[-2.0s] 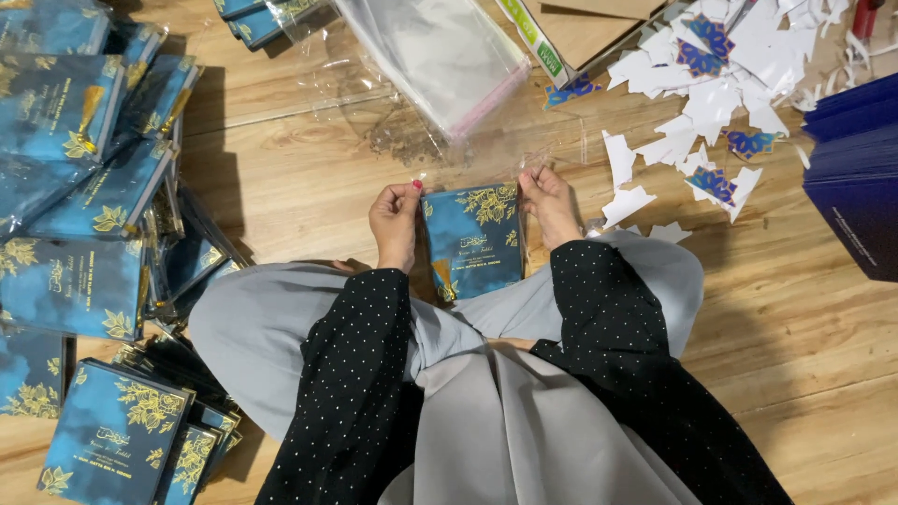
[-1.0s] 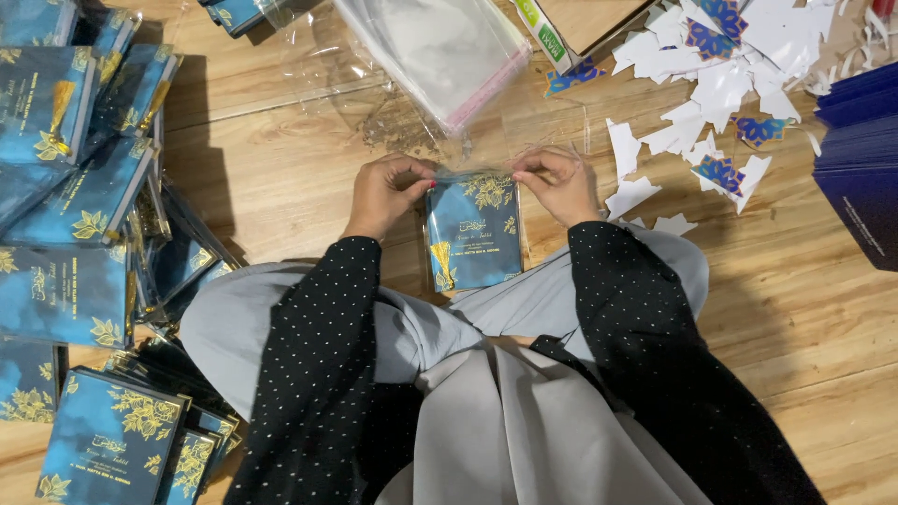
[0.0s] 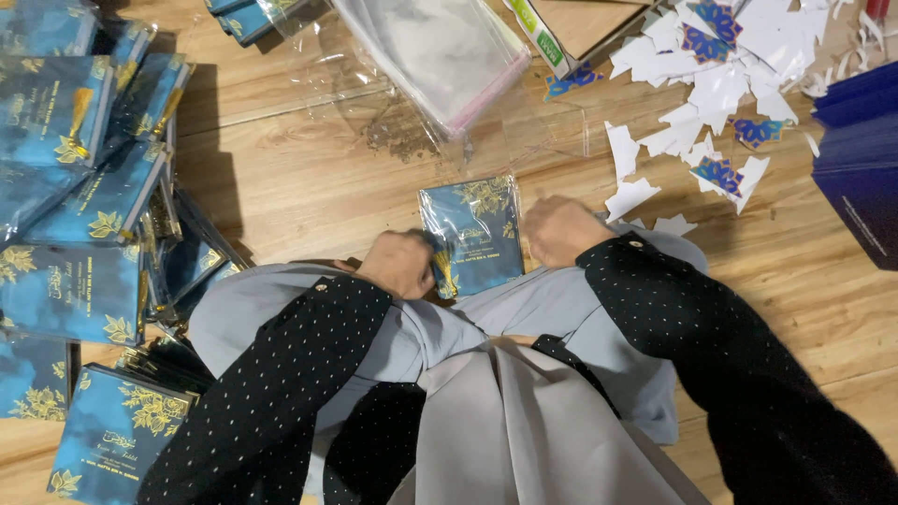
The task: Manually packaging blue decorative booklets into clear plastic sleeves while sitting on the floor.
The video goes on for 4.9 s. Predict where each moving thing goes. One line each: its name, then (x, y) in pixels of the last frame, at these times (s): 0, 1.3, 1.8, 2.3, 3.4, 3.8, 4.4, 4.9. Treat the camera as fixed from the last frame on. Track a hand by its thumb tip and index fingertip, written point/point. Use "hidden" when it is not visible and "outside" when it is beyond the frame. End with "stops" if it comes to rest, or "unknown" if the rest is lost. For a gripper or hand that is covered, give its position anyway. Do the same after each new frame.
blue booklet in clear sleeve: (471, 234) (487, 209) (490, 212) (487, 215) (424, 189) (403, 162) stops
left hand: (426, 275)/(416, 266) (465, 252)/(437, 219) (459, 249)/(437, 222) (433, 214)/(402, 204) (416, 208)/(389, 216) (408, 194)/(404, 167) (406, 264)/(413, 249) (378, 244)/(385, 223)
right hand: (527, 237)/(541, 238) (466, 223)/(463, 204) (446, 195)/(438, 194) (465, 154)/(462, 159) (485, 194)/(490, 193) (446, 183)/(451, 187) (465, 253)/(450, 211) (463, 213)/(462, 215)

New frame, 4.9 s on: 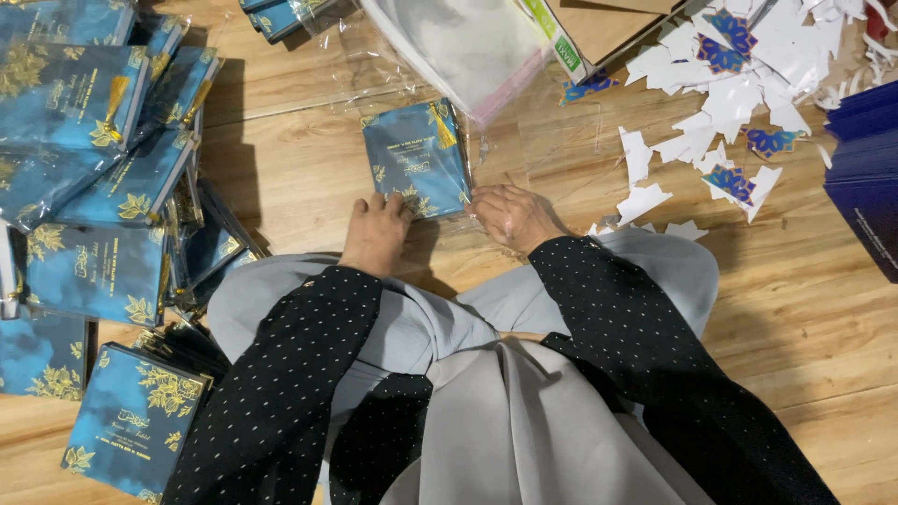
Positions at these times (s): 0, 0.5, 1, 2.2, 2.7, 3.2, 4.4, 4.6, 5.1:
blue booklet in clear sleeve: (417, 159) (475, 239) (497, 240) (513, 249) (512, 244) (510, 239) (516, 235) stops
left hand: (393, 241)/(401, 220) (411, 184)/(415, 157) (437, 189)/(437, 193) (435, 163)/(439, 166) (475, 224)/(471, 216) (459, 218)/(454, 216) (459, 213)/(457, 223) (458, 224)/(452, 222) (456, 235)/(417, 194)
right hand: (479, 212)/(478, 214) (510, 148)/(509, 145) (536, 177)/(534, 172) (580, 171)/(569, 180) (572, 181)/(562, 173) (561, 185)/(559, 195) (573, 201)/(576, 181) (571, 205)/(575, 181) (569, 208)/(564, 190)

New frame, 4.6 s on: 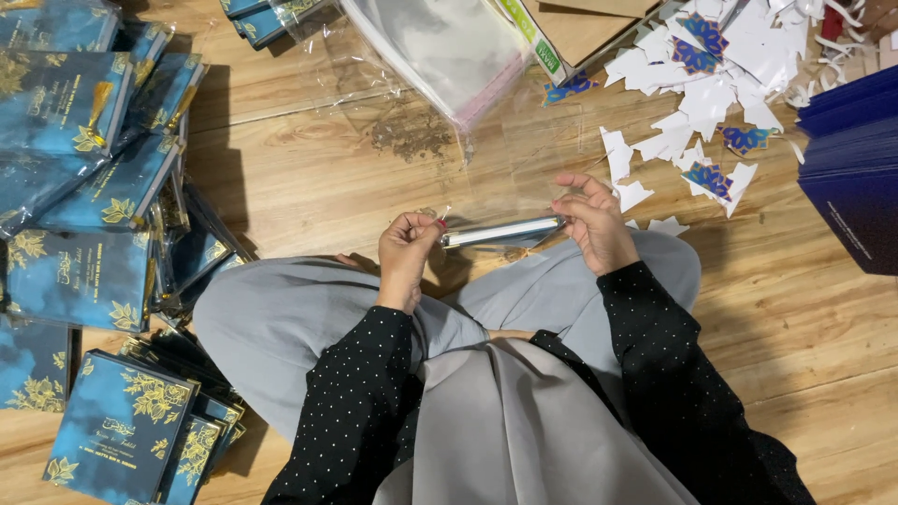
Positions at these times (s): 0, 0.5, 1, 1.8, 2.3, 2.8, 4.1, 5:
blue booklet in clear sleeve: (501, 234) (501, 231) (503, 228) (487, 238) (487, 198) (357, 147) (17, 119) (17, 119)
clear plastic sleeve: hidden hidden hidden hidden hidden (312, 58) (312, 58) (141, 113)
clear plastic sleeve: hidden hidden hidden hidden hidden hidden (518, 161) (363, 98)
left hand: (444, 226)/(437, 224) (441, 237)/(402, 197) (458, 257)/(448, 243) (455, 231)/(465, 225) (447, 218)/(450, 199) (342, 172)/(331, 161) (428, 174)/(413, 124) (162, 169)/(174, 178)
right hand: (553, 204)/(556, 181) (551, 208)/(546, 191) (556, 214)/(548, 197) (516, 213)/(503, 212) (519, 212)/(531, 169) (529, 195)/(530, 186) (465, 145)/(506, 106) (401, 153)/(390, 137)

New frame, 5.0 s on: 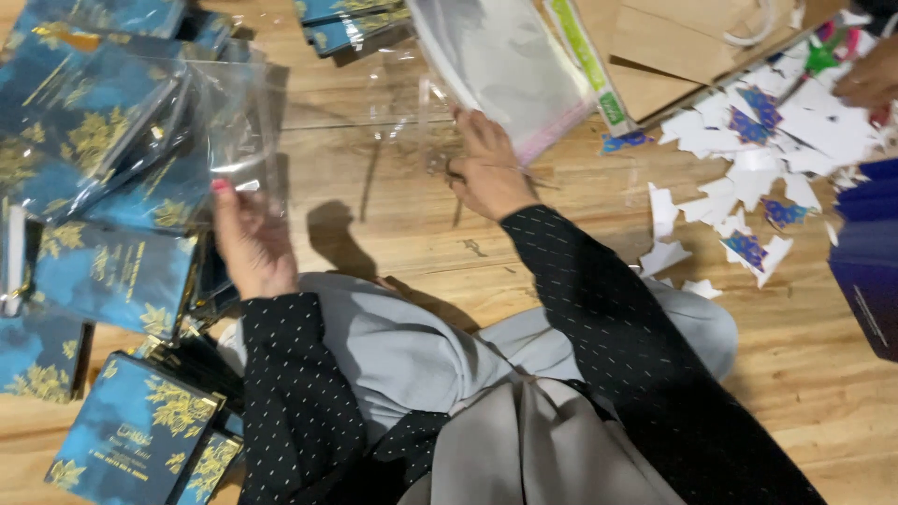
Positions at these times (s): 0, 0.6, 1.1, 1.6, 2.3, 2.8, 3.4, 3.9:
clear plastic sleeve: (236, 133) (344, 141) (471, 234) (484, 195) (415, 144) (439, 176) (463, 225) (477, 191)
clear plastic sleeve: (421, 119) (713, 126) (736, 221) (752, 146) stops
left hand: (225, 178)/(234, 187) (338, 158)/(331, 181) (456, 204)/(454, 211) (445, 197)/(438, 202) (409, 161)/(402, 163) (413, 171)/(395, 187) (427, 208)/(428, 189) (464, 251)/(469, 232)
right hand: (454, 182)/(445, 164) (863, 128)/(887, 105) (836, 251)/(815, 259) (545, 133)/(530, 138) (579, 55)/(582, 13) (432, 219)/(438, 185) (463, 216)/(462, 198) (503, 236)/(515, 221)

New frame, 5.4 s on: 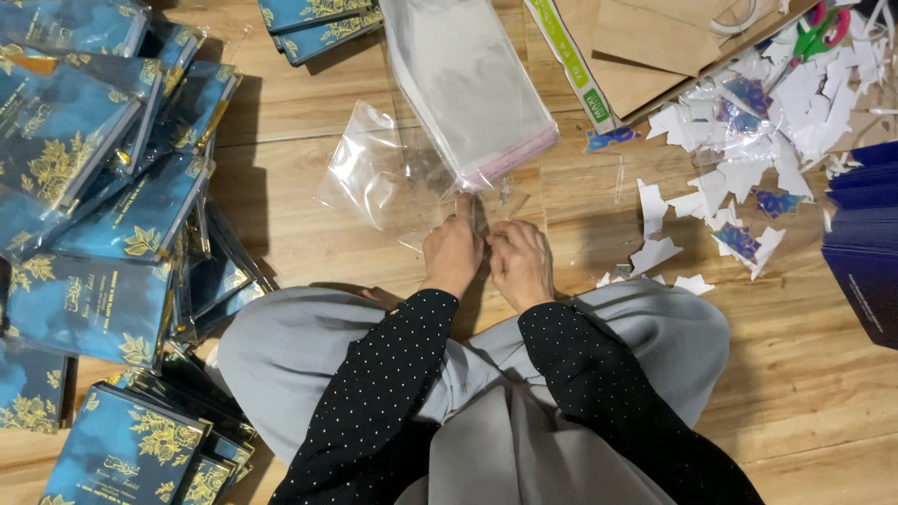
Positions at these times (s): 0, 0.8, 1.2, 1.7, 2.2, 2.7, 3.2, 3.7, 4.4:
blue booklet with gold tassel: (317, 13) outside outside outside outside (477, 180) (523, 276) (471, 261) (436, 262)
left hand: (475, 240)/(466, 201) (274, 15)/(258, 28) (300, 22)/(271, 37) outside (268, 7)/(249, 26) (392, 198)/(406, 187) (407, 273)/(454, 268) (443, 258)/(438, 239) (391, 243)/(396, 234)
right hand: (495, 251)/(488, 243) (482, 248)/(470, 218) (481, 245)/(470, 218) (487, 253)/(471, 218) (484, 241)/(470, 219) (600, 213)/(521, 216) (562, 278)/(560, 260) (497, 323)/(499, 310) (462, 349)/(460, 344)

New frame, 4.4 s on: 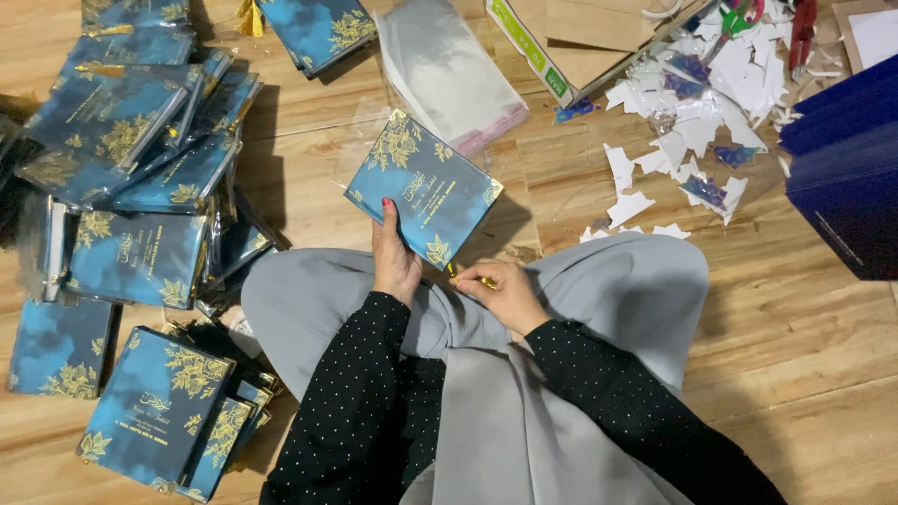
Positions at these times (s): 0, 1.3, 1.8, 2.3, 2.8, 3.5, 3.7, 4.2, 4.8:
blue booklet with gold tassel: (422, 189) (494, 267) (503, 234) (558, 176) (535, 203) (517, 225) (523, 216) (539, 193) (530, 202)
clear plastic sleeve: (362, 143) (362, 143) (362, 143) (393, 168) (386, 178) (391, 180) (389, 185) (391, 207) (394, 216)
left hand: (387, 193)/(392, 191) (490, 272)/(494, 242) (464, 171)/(465, 168) (466, 216)/(455, 211) (455, 221)/(431, 200) (439, 214)/(435, 215) (445, 215)/(438, 215) (463, 219)/(457, 222) (476, 218)/(469, 222)
right hand: (455, 284)/(454, 279) (476, 263)/(532, 186) (495, 208)/(510, 210) (575, 144)/(572, 165) (536, 180)/(559, 196) (518, 200)/(557, 206) (522, 195)/(567, 201) (542, 174)/(585, 194) (531, 182)/(576, 195)

